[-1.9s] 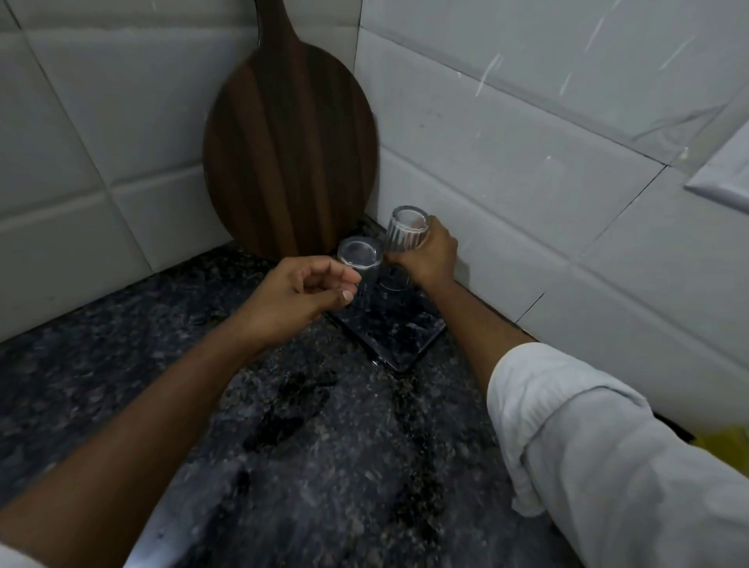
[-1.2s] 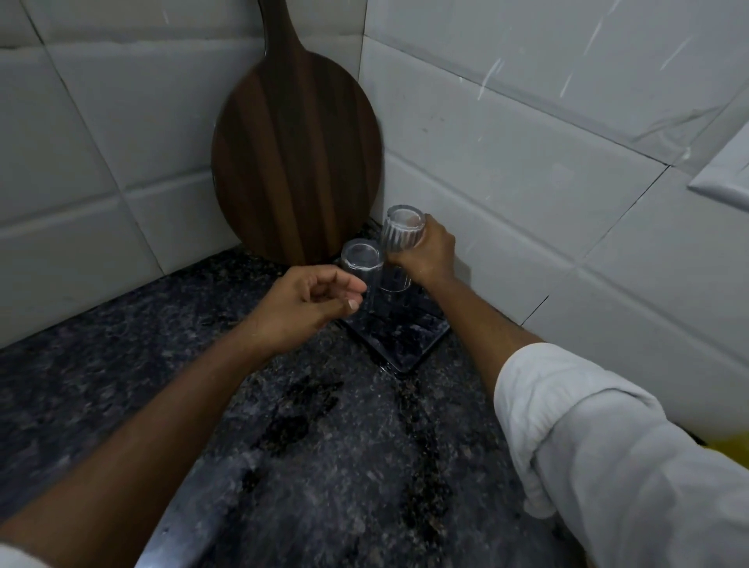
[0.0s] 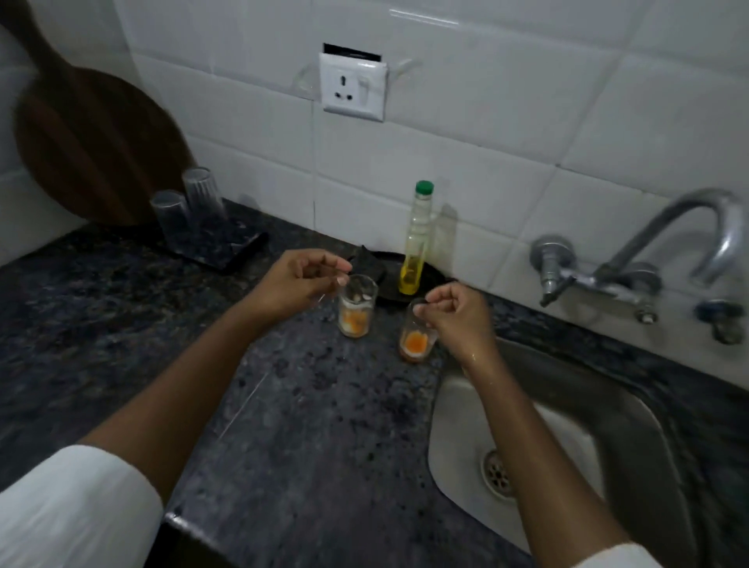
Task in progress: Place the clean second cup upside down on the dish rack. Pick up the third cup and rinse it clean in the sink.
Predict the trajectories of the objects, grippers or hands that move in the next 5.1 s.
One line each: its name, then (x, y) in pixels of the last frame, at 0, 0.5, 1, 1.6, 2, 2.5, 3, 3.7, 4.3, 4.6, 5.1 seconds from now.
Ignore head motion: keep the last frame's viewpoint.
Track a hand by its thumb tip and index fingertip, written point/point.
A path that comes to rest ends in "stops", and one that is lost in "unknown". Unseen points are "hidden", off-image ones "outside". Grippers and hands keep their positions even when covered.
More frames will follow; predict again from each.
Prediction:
small clear glass cup: (418, 331) (426, 331) (597, 418) (604, 389) (613, 382) (590, 384) (579, 377) (573, 392) (569, 382) (565, 372) (569, 371)
metal tap lever handle: (557, 292) (557, 292) (564, 285) (546, 289) stops
left hand: (345, 281)/(350, 272) (403, 274)/(410, 267) (586, 286)/(559, 293) (552, 286)/(560, 298) (565, 335)/(570, 357) (572, 357)/(588, 389) (573, 365)/(593, 376) (560, 362)/(582, 385) (552, 355)/(574, 377) (582, 379)/(553, 352) (597, 374)/(561, 341)
right hand: (410, 308)/(427, 304) (404, 327)/(432, 317) (564, 411)/(604, 403) (577, 387)/(613, 378) (587, 369)/(623, 366) (591, 400)/(585, 385) (588, 403)/(566, 384) (567, 407)/(550, 383) (561, 399)/(549, 395) (589, 393)/(579, 374) (597, 389)/(581, 386)

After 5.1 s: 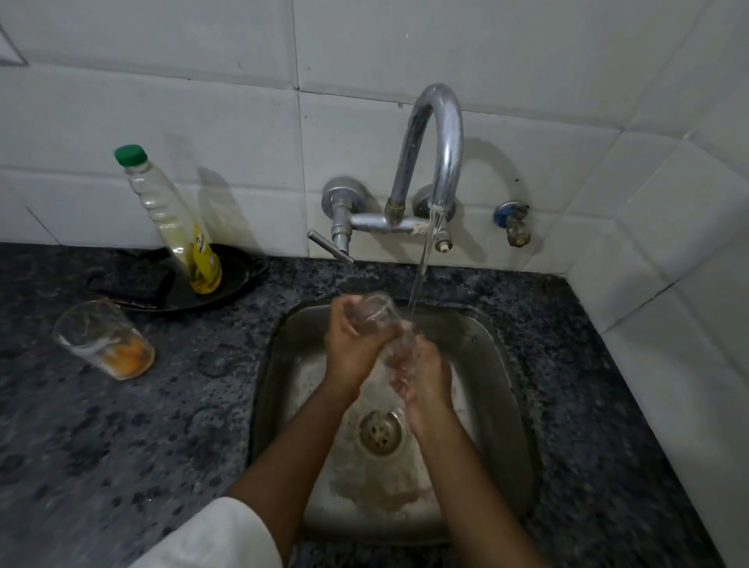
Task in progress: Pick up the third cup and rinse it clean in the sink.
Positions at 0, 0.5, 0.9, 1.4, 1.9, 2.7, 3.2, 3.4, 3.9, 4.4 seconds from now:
small clear glass cup: (384, 328) (395, 342) (387, 338) (390, 329) (388, 338) (401, 330) (397, 334) (408, 339) (396, 355) (401, 322)
left hand: (403, 324)/(367, 299) (377, 311)/(410, 330) (372, 306)/(398, 326) (366, 310)/(395, 327) (365, 317)/(392, 330) (420, 347)/(393, 302) (424, 355)/(403, 331) (424, 366)/(420, 331) (422, 359)/(424, 340) (422, 344)/(392, 313)
right hand: (413, 337)/(398, 339) (384, 375)/(376, 368) (391, 362)/(379, 353) (385, 349)/(377, 344) (387, 358)/(367, 347) (404, 332)/(383, 328) (401, 322)/(405, 332) (411, 321)/(403, 329) (407, 312)/(406, 328) (402, 305)/(402, 321)

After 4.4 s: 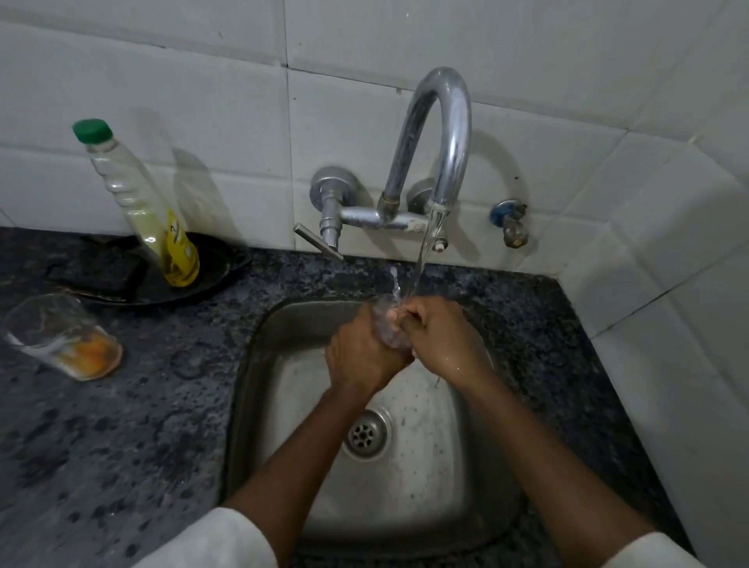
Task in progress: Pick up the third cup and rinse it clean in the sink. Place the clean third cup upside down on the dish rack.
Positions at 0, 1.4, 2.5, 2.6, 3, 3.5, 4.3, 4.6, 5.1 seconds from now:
small clear glass cup: (392, 324) (374, 382) (347, 392) (326, 383) outside outside outside outside outside
metal tap lever handle: (318, 241) (337, 234) (331, 244) stops
left hand: (413, 348)/(383, 314) (361, 259)/(347, 208) (369, 408)/(362, 373) (347, 409)/(334, 367) outside outside outside outside outside
right hand: (394, 308)/(393, 324) (387, 353)/(372, 358) (309, 449)/(352, 364) (287, 426)/(335, 353) outside outside outside outside outside/(33, 253)

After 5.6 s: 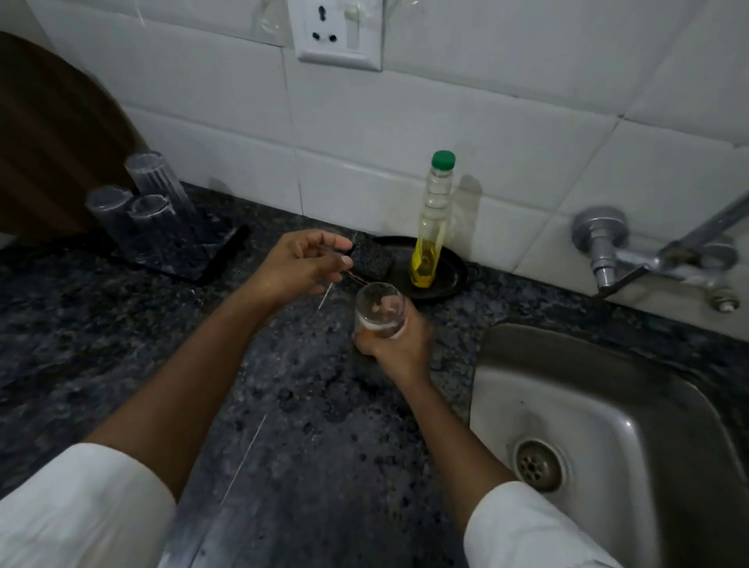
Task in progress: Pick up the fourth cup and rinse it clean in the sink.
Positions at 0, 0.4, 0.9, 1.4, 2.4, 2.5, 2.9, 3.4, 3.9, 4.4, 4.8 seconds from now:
small clear glass cup: (378, 319) (597, 368) (689, 409) (674, 377) (634, 381) (643, 368) (627, 392) (622, 381) (635, 385) (638, 377) (636, 379)
metal tap lever handle: (621, 282) (621, 282) (623, 272) (606, 282) (599, 279) stops
left hand: (348, 260)/(352, 249) (540, 291)/(543, 283) (647, 266)/(619, 305) (615, 269)/(621, 291) (628, 351)/(652, 372) (628, 354)/(663, 370) (621, 359)/(653, 385) (630, 368)/(627, 362) (683, 418)/(662, 364) (624, 344)/(657, 381) (633, 353)/(654, 374)
right hand: (353, 333)/(377, 307) (564, 385)/(600, 362) (672, 422)/(691, 401) (648, 383)/(686, 372) (655, 406)/(636, 396) (664, 382)/(647, 382) (646, 423)/(627, 406) (624, 423)/(604, 404) (644, 416)/(637, 401) (638, 376)/(623, 376) (643, 389)/(625, 376)

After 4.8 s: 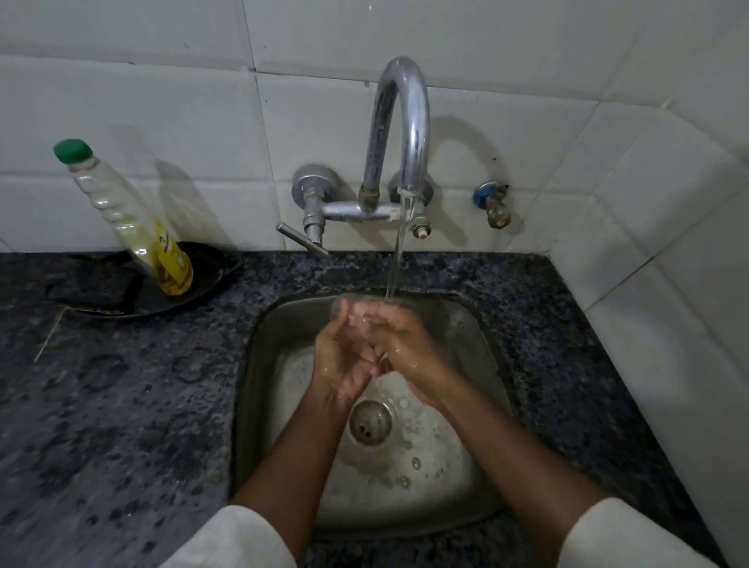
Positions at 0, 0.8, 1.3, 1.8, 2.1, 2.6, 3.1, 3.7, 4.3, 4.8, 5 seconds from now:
small clear glass cup: (373, 321) (360, 328) (366, 328) (367, 321) (375, 331) (383, 326) (379, 335) (383, 311) (390, 320) (342, 316) (324, 323)
left hand: (356, 300)/(384, 311) (351, 310)/(383, 320) (352, 304)/(382, 319) (371, 308)/(359, 303) (398, 344)/(374, 307) (410, 355)/(392, 315) (400, 348)/(404, 317) (406, 339)/(376, 315) (406, 337)/(387, 292) (369, 325)/(358, 312) (354, 334)/(334, 324)
right hand: (365, 331)/(354, 323) (354, 319)/(361, 328) (364, 348)/(359, 344) (387, 314)/(377, 315) (399, 323)/(389, 328) (378, 309)/(378, 324) (388, 294)/(384, 314) (390, 291)/(386, 304) (407, 328)/(403, 327) (345, 287)/(354, 289) (279, 237)/(320, 241)

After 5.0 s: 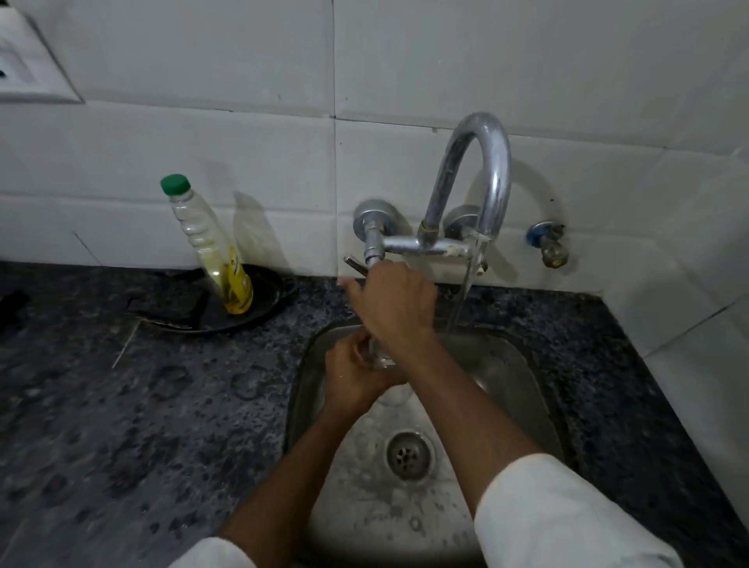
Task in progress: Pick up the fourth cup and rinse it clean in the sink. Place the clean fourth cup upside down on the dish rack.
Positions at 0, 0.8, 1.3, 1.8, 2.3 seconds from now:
small clear glass cup: (380, 353) (373, 398) (263, 405) outside outside
metal tap lever handle: (358, 267) (374, 275) (374, 275) hidden hidden
left hand: (410, 366)/(390, 354) (401, 414)/(379, 354) (147, 432)/(154, 401) outside outside
right hand: (346, 268)/(381, 272) (350, 424)/(373, 388) (222, 440)/(262, 383) outside outside

